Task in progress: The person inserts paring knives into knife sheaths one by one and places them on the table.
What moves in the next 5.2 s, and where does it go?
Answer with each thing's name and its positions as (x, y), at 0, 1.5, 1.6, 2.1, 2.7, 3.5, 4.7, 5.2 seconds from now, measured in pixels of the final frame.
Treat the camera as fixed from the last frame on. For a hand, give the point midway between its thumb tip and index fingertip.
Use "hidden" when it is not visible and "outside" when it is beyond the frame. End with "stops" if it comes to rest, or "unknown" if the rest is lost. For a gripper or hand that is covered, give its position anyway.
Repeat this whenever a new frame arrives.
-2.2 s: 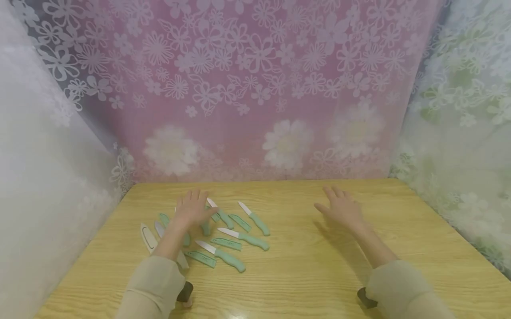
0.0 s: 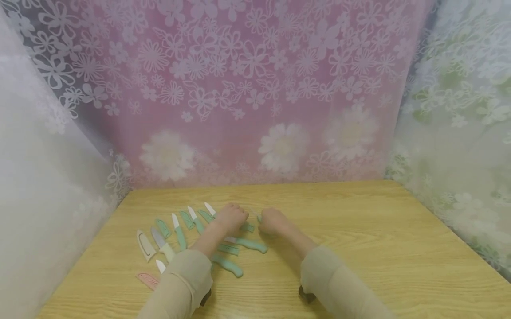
mint green paring knife: (259, 220) (274, 224) (275, 224) (271, 225) (271, 227) (270, 230) stops
mint green knife sheath: (244, 225) (238, 208) (238, 208) (239, 203) (238, 210) (241, 215) (251, 220) (254, 222)
left hand: (250, 226) (238, 203) (239, 203) (240, 197) (240, 203) (245, 207) (256, 212) (259, 214)
right hand: (269, 227) (284, 231) (284, 232) (279, 231) (274, 230) stops

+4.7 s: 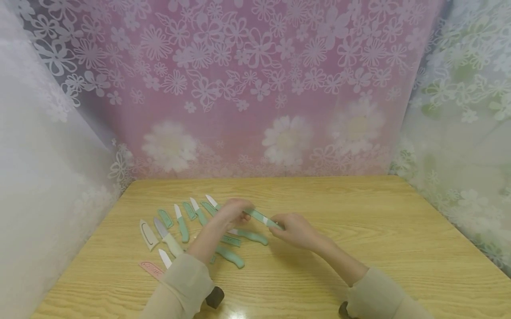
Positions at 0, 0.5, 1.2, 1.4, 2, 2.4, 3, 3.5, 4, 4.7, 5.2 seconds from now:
mint green paring knife: (272, 225) (274, 225) (293, 218) (303, 214) (346, 208) (366, 209) (374, 213) stops
mint green knife sheath: (254, 214) (257, 216) (275, 205) (286, 199) (333, 191) (356, 194) (363, 200) stops
mint green knife sheath: (228, 240) (228, 240) (228, 240) (228, 240) (228, 240) (228, 240) (227, 241) (227, 240) (228, 226) (222, 210) (225, 210)
left hand: (259, 206) (262, 208) (252, 209) (243, 222) (227, 238) (227, 239) (226, 239) (226, 240) (227, 228) (229, 205) (232, 206)
right hand: (275, 228) (276, 228) (297, 222) (307, 219) (348, 210) (369, 210) (378, 215) (380, 216) (374, 203) (333, 206) (287, 222)

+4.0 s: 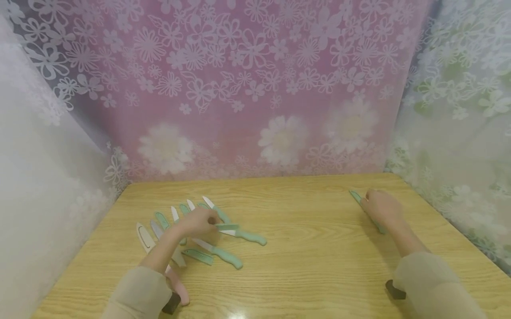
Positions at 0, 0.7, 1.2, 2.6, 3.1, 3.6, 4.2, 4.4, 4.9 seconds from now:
mint green paring knife: (240, 234) (240, 234) (240, 234) (260, 226) (269, 227) (266, 231) stops
mint green knife sheath: (225, 227) (219, 211) (222, 211) (223, 204) (228, 205) (229, 209) (227, 210) (227, 210) (232, 207)
left hand: (225, 228) (226, 206) (229, 206) (229, 201) (234, 201) (236, 201) (235, 204) (236, 203) (239, 202)
right hand: (369, 200) (329, 205) (283, 221) (270, 234) (283, 239) (279, 243) (276, 246) (277, 247) (281, 245)

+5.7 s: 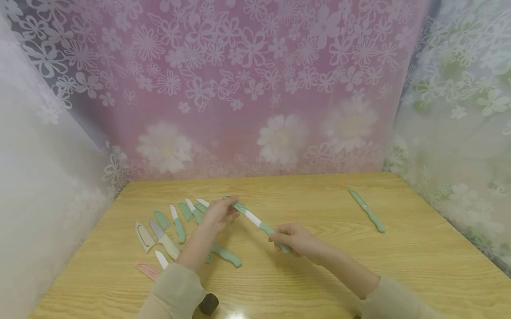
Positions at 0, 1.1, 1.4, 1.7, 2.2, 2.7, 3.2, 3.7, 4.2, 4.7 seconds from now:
mint green paring knife: (266, 229) (266, 226) (266, 226) (266, 225) (266, 225) (265, 223) (269, 219) (320, 202) (344, 205) (349, 210)
mint green knife sheath: (236, 205) (240, 204) (241, 205) (243, 206) (246, 207) (249, 209) (252, 205) (309, 187) (336, 191) (341, 195)
mint green knife sheath: (208, 259) (208, 259) (208, 259) (208, 259) (208, 259) (208, 259) (208, 259) (208, 259) (208, 259) (192, 255)
left hand: (243, 199) (246, 199) (247, 200) (250, 201) (253, 203) (257, 204) (258, 204) (220, 223) (200, 248) (200, 253)
right hand: (278, 240) (276, 239) (276, 239) (276, 238) (277, 238) (276, 237) (280, 229) (327, 211) (350, 212) (357, 216)

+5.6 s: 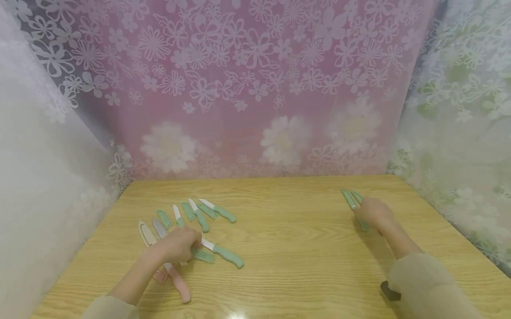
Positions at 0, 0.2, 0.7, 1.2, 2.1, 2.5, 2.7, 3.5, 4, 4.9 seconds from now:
mint green paring knife: (219, 250) (219, 250) (219, 250) (219, 250) (219, 250) (219, 250) (218, 250) (230, 250) (247, 235) (253, 228)
mint green knife sheath: (201, 255) (202, 255) (203, 242) (207, 222) (203, 209) (212, 207) (214, 207) (220, 208) (214, 207) (217, 204)
left hand: (202, 253) (201, 255) (203, 244) (208, 220) (209, 205) (212, 203) (220, 201) (228, 200) (220, 198) (223, 196)
right hand: (363, 213) (360, 213) (339, 212) (306, 220) (244, 248) (239, 253) (236, 254) (246, 258) (257, 242) (261, 235)

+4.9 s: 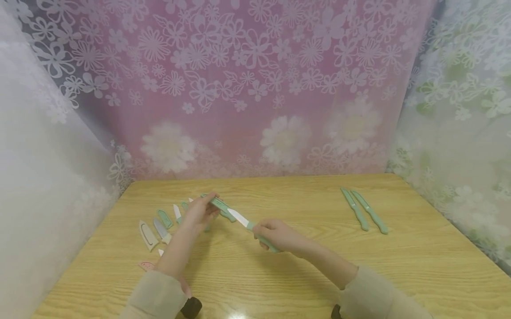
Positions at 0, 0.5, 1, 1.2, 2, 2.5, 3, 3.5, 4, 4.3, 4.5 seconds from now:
mint green paring knife: (252, 228) (252, 229) (252, 228) (253, 229) (251, 226) (251, 226) (251, 224) (251, 224) (273, 218) (307, 210) (330, 206)
mint green knife sheath: (216, 203) (218, 203) (220, 203) (221, 205) (228, 205) (232, 208) (235, 209) (236, 209) (252, 205) (289, 195) (314, 190)
left hand: (223, 195) (224, 196) (226, 196) (228, 198) (235, 198) (239, 201) (242, 201) (245, 201) (244, 202) (229, 210) (216, 211)
right hand: (260, 235) (260, 236) (259, 236) (260, 236) (257, 233) (256, 232) (256, 231) (256, 232) (283, 227) (315, 218) (336, 215)

